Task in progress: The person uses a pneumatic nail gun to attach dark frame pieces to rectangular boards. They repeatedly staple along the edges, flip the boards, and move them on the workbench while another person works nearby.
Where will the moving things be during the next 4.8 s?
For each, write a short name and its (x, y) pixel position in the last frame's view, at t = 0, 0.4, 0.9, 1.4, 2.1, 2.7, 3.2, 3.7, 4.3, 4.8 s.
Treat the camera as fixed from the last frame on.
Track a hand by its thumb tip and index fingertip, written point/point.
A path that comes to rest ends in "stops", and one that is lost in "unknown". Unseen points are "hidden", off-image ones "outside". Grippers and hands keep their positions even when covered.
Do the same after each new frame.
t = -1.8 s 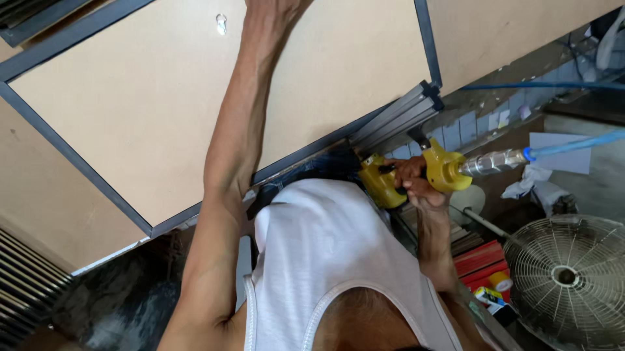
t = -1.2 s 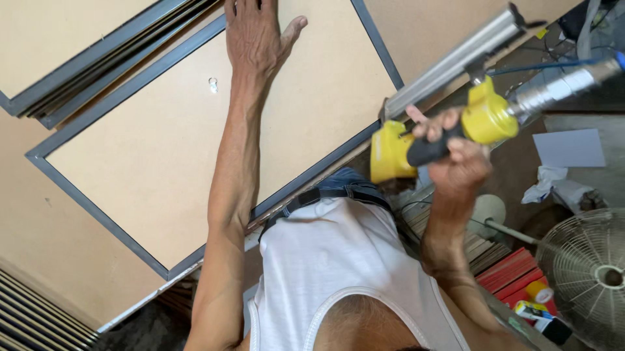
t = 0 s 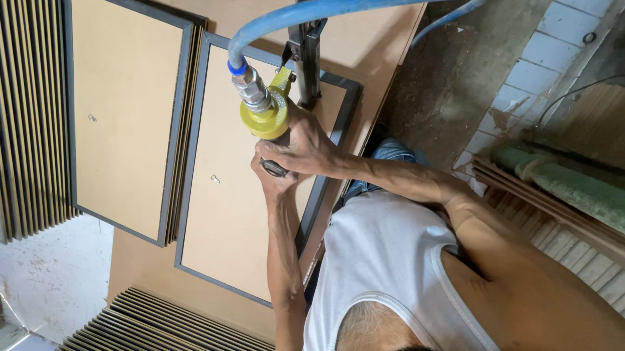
yellow pneumatic nail gun: (276, 117) (275, 116) (221, 104) (203, 89) (269, 91) (308, 22) (242, 38) (228, 49) (199, 156) (198, 161)
left hand: (292, 157)/(278, 146) (293, 161)/(278, 141) (255, 144)/(239, 132) (243, 139)/(226, 118) (278, 166)/(245, 150) (209, 180)/(198, 190) (213, 178)/(209, 195) (215, 174)/(211, 192) (204, 174)/(194, 177) (206, 166)/(199, 167)
right hand: (261, 146)/(261, 120) (257, 151)/(258, 121) (217, 131)/(215, 105) (201, 117)/(194, 84) (261, 120)/(254, 109) (294, 11)/(300, 2) (245, 43)/(240, 33) (228, 55)/(222, 40) (209, 163)/(194, 153) (208, 167)/(191, 156)

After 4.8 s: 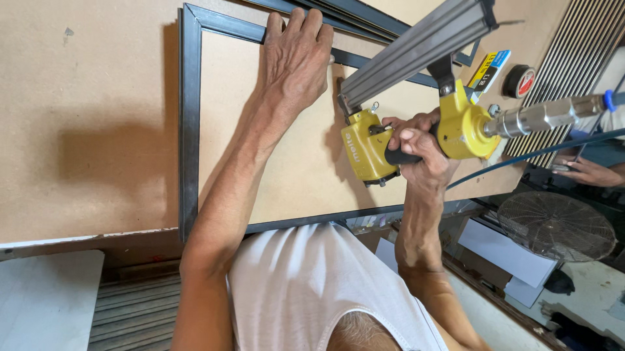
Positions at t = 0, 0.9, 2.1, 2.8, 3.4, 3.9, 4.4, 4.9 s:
yellow pneumatic nail gun: (415, 127) (339, 35) (316, 137) (385, 90) outside (409, 168) (417, 164) (404, 176)
left hand: (320, 53)/(318, 41) (229, 175)/(179, 132) (234, 163)/(187, 125) (240, 171)/(196, 136) (273, 204)/(250, 155) (279, 208)/(252, 163) (282, 208)/(261, 156) (284, 208)/(262, 155)
right hand: (409, 138)/(425, 123) (347, 74)/(363, 64) (319, 176)/(337, 161) (390, 115)/(401, 111) (421, 20)/outside (429, 191)/(432, 185) (458, 193)/(445, 153) (445, 193)/(429, 183)

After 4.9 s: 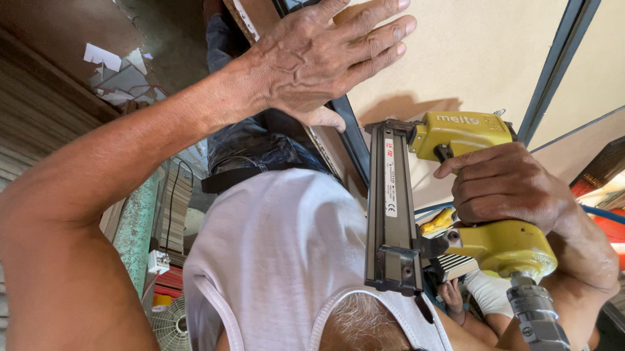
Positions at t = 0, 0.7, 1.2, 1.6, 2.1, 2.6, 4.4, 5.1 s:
yellow pneumatic nail gun: (459, 197) (448, 257) (446, 238) (460, 248) (397, 227) (386, 220) (341, 282) (318, 235)
dark-framed rectangular board: (439, 78) (439, 78) (439, 78) (439, 78) (418, 71) (435, 98) outside outside
left hand: (325, 123)/(397, 47) (359, 184)/(405, 148) (351, 186)/(403, 151) (352, 173)/(391, 140) outside outside (469, 120)/(484, 98) unknown
right hand: (483, 237)/(480, 218) (460, 278)/(456, 256) (470, 259)/(457, 250) (451, 264)/(459, 261) (394, 226)/(400, 231) (386, 214)/(385, 218) (338, 289)/(340, 285) (302, 235)/(314, 237)

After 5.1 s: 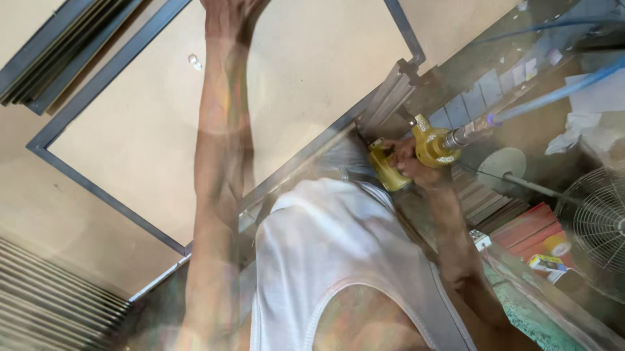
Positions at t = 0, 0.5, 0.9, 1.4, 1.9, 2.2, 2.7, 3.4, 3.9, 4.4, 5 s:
yellow pneumatic nail gun: (410, 146) (454, 70) (395, 53) (379, 68) (372, 64) (366, 52) (357, 26) (357, 27) outside outside outside
right hand: (401, 167)/(409, 153) (465, 93)/(474, 54) (363, 72)/(378, 43) (345, 81)/(363, 50) (337, 79)/(349, 54) (320, 79)/(329, 65) (325, 54)/(335, 34) (326, 57)/(335, 35) (271, 5)/outside outside outside

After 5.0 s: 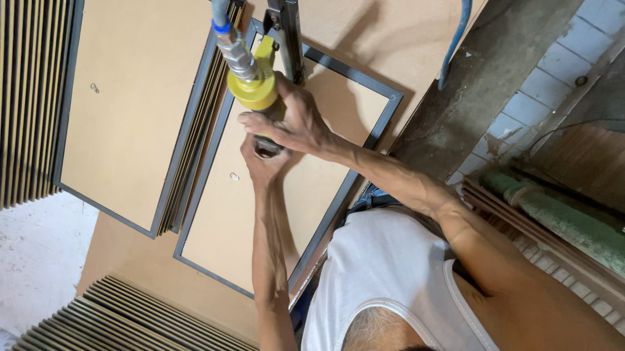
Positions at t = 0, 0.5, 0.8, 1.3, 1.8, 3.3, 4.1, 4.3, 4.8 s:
yellow pneumatic nail gun: (262, 88) (345, 60) (341, 38) (280, 62) (272, 64) (237, 158) (172, 208) (171, 213) (205, 228)
left hand: (292, 144)/(274, 121) (228, 173)/(203, 173) (229, 162)/(214, 168) (229, 163)/(215, 171) (232, 158)/(220, 167) (223, 191)/(194, 202) (275, 261)/(259, 261) stops
right hand: (249, 123)/(255, 89) (337, 60)/(347, 46) (340, 37)/(346, 33) (277, 63)/(281, 60) (269, 64)/(269, 57) (248, 165)/(240, 157) (191, 211)/(185, 206) (188, 215)/(181, 212) (220, 232)/(213, 228)

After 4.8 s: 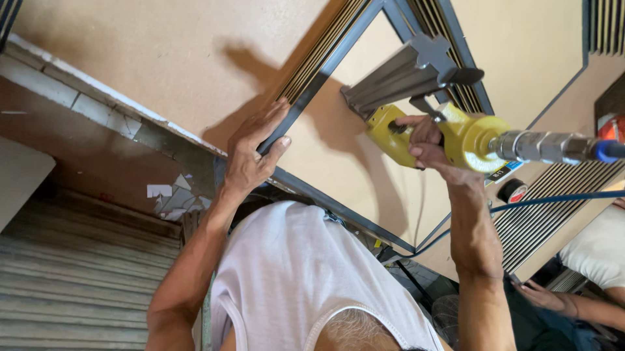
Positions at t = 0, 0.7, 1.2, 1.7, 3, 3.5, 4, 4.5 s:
yellow pneumatic nail gun: (425, 125) (404, 143) (462, 140) (497, 113) (412, 221) (435, 239) (450, 261) (455, 247)
left hand: (287, 137)/(284, 106) (288, 135)/(285, 103) (295, 143)/(285, 110) (298, 191)/(318, 143) (308, 188)/(327, 142) (321, 202)/(330, 153) (359, 226)/(376, 189) (359, 227)/(374, 189)
right hand: (410, 141)/(428, 146) (389, 161)/(403, 158) (455, 153)/(465, 154) (488, 118)/(489, 116) (437, 291)/(444, 233) (442, 268)/(444, 249) (461, 280)/(463, 271) (480, 251)/(470, 239)

